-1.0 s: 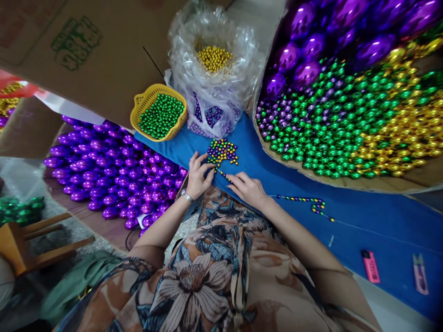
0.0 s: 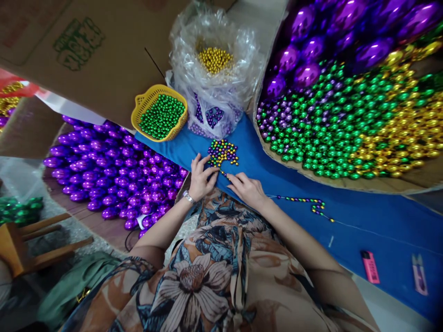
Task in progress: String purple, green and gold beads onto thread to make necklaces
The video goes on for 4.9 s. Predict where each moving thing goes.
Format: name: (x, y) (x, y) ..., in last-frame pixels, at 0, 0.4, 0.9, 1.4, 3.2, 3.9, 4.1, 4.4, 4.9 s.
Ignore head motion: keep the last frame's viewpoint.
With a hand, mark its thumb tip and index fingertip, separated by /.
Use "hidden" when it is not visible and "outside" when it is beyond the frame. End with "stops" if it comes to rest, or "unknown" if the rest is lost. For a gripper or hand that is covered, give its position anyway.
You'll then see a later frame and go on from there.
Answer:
thread strung with small beads: (303, 200) (304, 200) (310, 202) (338, 213) hidden outside outside outside outside
long beading needle: (224, 174) (232, 173) (246, 175) (278, 164) hidden (342, 181) (339, 178) stops
small purple bead: hidden hidden hidden hidden (295, 120) (324, 133) (343, 140) (349, 143) (357, 153)
left hand: (217, 173)/(218, 170) (224, 169)/(225, 163) (242, 167)/(238, 170) (269, 172)/(266, 172) (290, 122)/(292, 117) (331, 130)/(324, 128) (356, 137)/(344, 137) (361, 140)/(350, 141) (373, 154)/(359, 146)
right hand: (229, 186)/(227, 175) (235, 187)/(234, 173) (255, 191)/(254, 175) (283, 182)/(277, 170) unknown

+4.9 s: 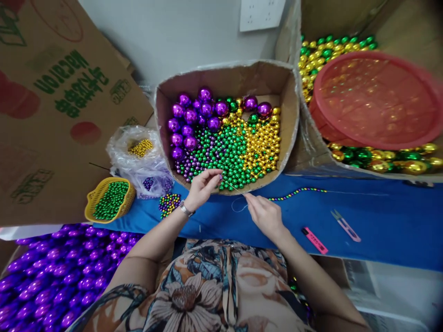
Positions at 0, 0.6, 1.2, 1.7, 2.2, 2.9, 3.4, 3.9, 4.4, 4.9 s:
thread strung with small beads: (293, 194) (300, 191) (302, 189) (302, 190) (298, 190) (303, 188) (302, 189) (299, 191) stops
long beading needle: (236, 189) (256, 189) (265, 185) (270, 184) (258, 180) (264, 181) (262, 176) (258, 182) (256, 187) (254, 188)
small purple bead: (220, 177) (259, 193) (267, 190) (273, 191) (265, 191) (268, 188) (269, 187) (264, 191) (262, 194) (260, 195)
large gold bead: hidden hidden (278, 113) (265, 138) (244, 161) (259, 162) stops
large green bead: (253, 119) (253, 119) (253, 119) (253, 119) (253, 119) (257, 115) (242, 155) (237, 161) (247, 175) (244, 176)
left hand: (222, 176)/(223, 172) (247, 155)/(247, 157) (277, 120)/(279, 114) (269, 131)/(270, 130) (244, 153)/(250, 154) (263, 120)/(260, 111) (241, 150)/(248, 148) (236, 155)/(242, 153) (250, 178)/(254, 167) (250, 182)/(252, 170)
right hand: (249, 202)/(243, 195) (264, 200)/(258, 197) (271, 199)/(266, 193) (276, 199)/(272, 194) (270, 200)/(265, 195) (274, 197)/(268, 192) (274, 195)/(268, 190) (270, 200)/(264, 194) (268, 202)/(262, 195) (266, 203)/(261, 197)

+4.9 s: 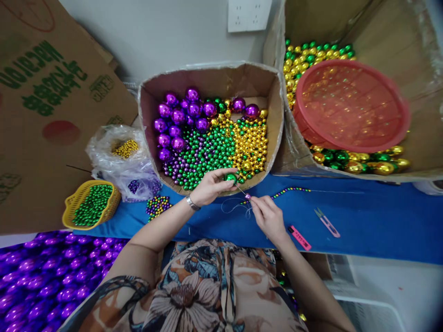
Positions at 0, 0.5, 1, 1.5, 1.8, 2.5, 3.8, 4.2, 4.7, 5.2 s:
long beading needle: (242, 190) (253, 192) (259, 194) (254, 191) (251, 192) (242, 211) (230, 190) (234, 192) (235, 196) (234, 187)
small purple bead: (247, 196) (256, 196) (262, 197) (259, 198) (256, 199) hidden hidden hidden (243, 225) (243, 225)
large green bead: (230, 179) (250, 188) (256, 188) (253, 189) (250, 191) (240, 215) stops
small gold bead: hidden hidden (266, 162) (247, 170) (244, 173) (238, 212) hidden hidden hidden (247, 214)
extra-large purple bead: hidden hidden hidden hidden hidden hidden (214, 168) (222, 178) (231, 191) (241, 197)
left hand: (236, 185)/(239, 172) (256, 164)/(257, 161) (258, 167)/(262, 164) (240, 167)/(243, 163) (238, 171)/(238, 166) (239, 205)/(237, 205) (216, 166)/(212, 156) (223, 179)/(219, 166) (221, 183)/(222, 168) (227, 179)/(229, 180)
right hand: (253, 204)/(248, 198) (260, 204)/(255, 199) (265, 205)/(261, 200) (264, 207)/(259, 201) (260, 208)/(255, 202) (248, 222)/(245, 213) (242, 209)/(236, 204) (242, 206)/(236, 202) (244, 208)/(238, 205) (251, 212)/(245, 209)

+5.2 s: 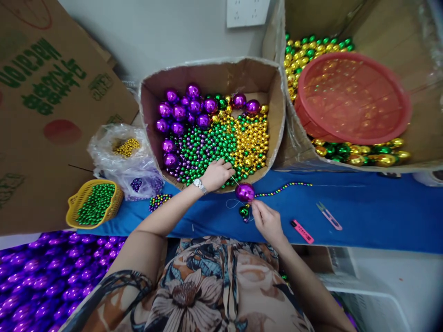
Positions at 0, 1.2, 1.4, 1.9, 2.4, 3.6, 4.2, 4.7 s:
thread strung with small beads: (281, 189) (282, 189) (281, 189) (294, 184) (282, 190) stops
long beading needle: (237, 183) (240, 187) (241, 188) (264, 182) (229, 192) (243, 185) (241, 188) (237, 191)
large gold bead: (248, 161) (248, 161) (248, 161) (248, 161) (248, 161) (230, 163) (231, 175) (226, 180)
extra-large purple bead: (244, 193) (242, 190) (243, 191) (273, 188) (233, 207) (240, 209) stops
small green bead: (229, 168) (233, 176) (236, 182) (258, 179) (229, 197) hidden hidden hidden
left hand: (229, 175)/(231, 176) (235, 179)/(234, 171) (239, 183)/(236, 175) (252, 176)/(252, 176) (229, 188)/(227, 188) (230, 161)/(233, 154) (235, 178)/(233, 167) (230, 184)/(226, 172)
right hand: (254, 207)/(249, 204) (253, 205)/(248, 201) (251, 204)/(248, 201) (294, 206)/(286, 199) (247, 218)/(242, 217) (254, 204)/(247, 199) (250, 202)/(243, 199) (246, 204)/(239, 199)

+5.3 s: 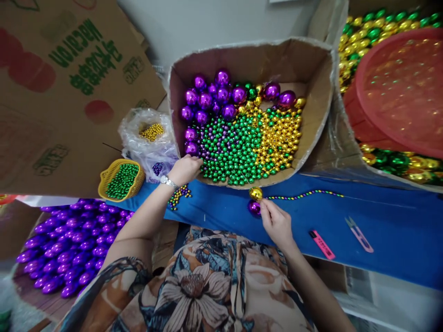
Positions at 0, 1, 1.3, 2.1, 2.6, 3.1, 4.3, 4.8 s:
thread strung with small beads: (303, 195) (305, 194) (304, 195) (313, 194) (316, 193) (317, 191) (313, 194) (313, 195)
long beading needle: (252, 189) (243, 186) (244, 186) (263, 187) (269, 187) (272, 184) (259, 179) (258, 184)
large gold bead: (255, 195) (249, 195) (250, 195) (266, 195) (272, 193) (274, 191) (266, 193) (263, 195)
small purple bead: (201, 163) (233, 170) (235, 176) (262, 185) (268, 184) (272, 182) (262, 183) (258, 185)
large green bead: (252, 93) (252, 93) (252, 93) (252, 93) (252, 93) hidden (248, 162) (255, 173)
left hand: (202, 170)/(203, 169) (233, 168)/(233, 166) (236, 171)/(235, 168) (269, 133)/(272, 133) (278, 131)/(281, 131) (264, 104)/(268, 99) (252, 163)/(255, 155) (259, 179)/(260, 167)
right hand: (262, 206)/(256, 202) (257, 207)/(252, 202) (259, 206)/(253, 202) (272, 207)/(266, 205) (278, 206)/(271, 206) (281, 204)/(273, 203) (273, 206)/(266, 202) (270, 205)/(266, 202)

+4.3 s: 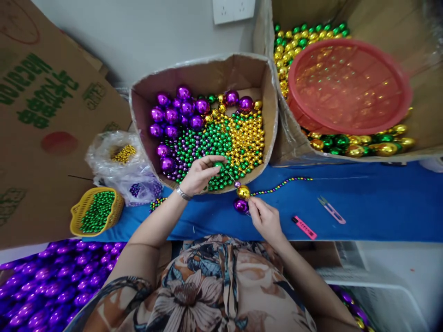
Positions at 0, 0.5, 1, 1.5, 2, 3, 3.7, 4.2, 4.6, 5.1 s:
thread strung with small beads: (281, 184) (281, 185) (279, 186) (279, 186) (282, 186) (282, 186) (278, 187) (277, 190) (274, 191) (267, 195)
long beading needle: (235, 181) (235, 185) (233, 188) (231, 189) (236, 191) (240, 186) (230, 187) (226, 193) (217, 204) (219, 204)
large gold bead: (243, 193) (241, 195) (240, 197) (238, 198) (240, 200) (247, 200) (239, 201) (234, 205) (227, 213) hidden
small purple bead: (237, 184) (235, 186) (235, 190) (233, 191) (236, 193) (243, 192) (234, 193) (229, 197) (223, 207) hidden
large green bead: (219, 168) (227, 176) (225, 181) (222, 181) (232, 185) (238, 181) (228, 184) (222, 188) (216, 200) (221, 213)
small gold bead: hidden hidden hidden hidden hidden (238, 161) (220, 170) (215, 180) (209, 195) hidden
left hand: (222, 168)/(224, 159) (231, 182)/(230, 170) (230, 188)/(227, 173) (229, 189)/(225, 175) (231, 183)/(237, 174) (238, 164)/(239, 157) (219, 169)/(217, 165) (217, 184)/(214, 175) (207, 196)/(208, 192) (207, 208)/(208, 206)
right hand: (251, 204)/(245, 201) (248, 203)/(245, 201) (248, 206)/(244, 204) (247, 207)/(242, 205) (245, 209)/(245, 196) (251, 210)/(253, 196) (245, 211)/(244, 198) (241, 215)/(240, 202) (233, 220)/(230, 207) (224, 214)/(217, 202)

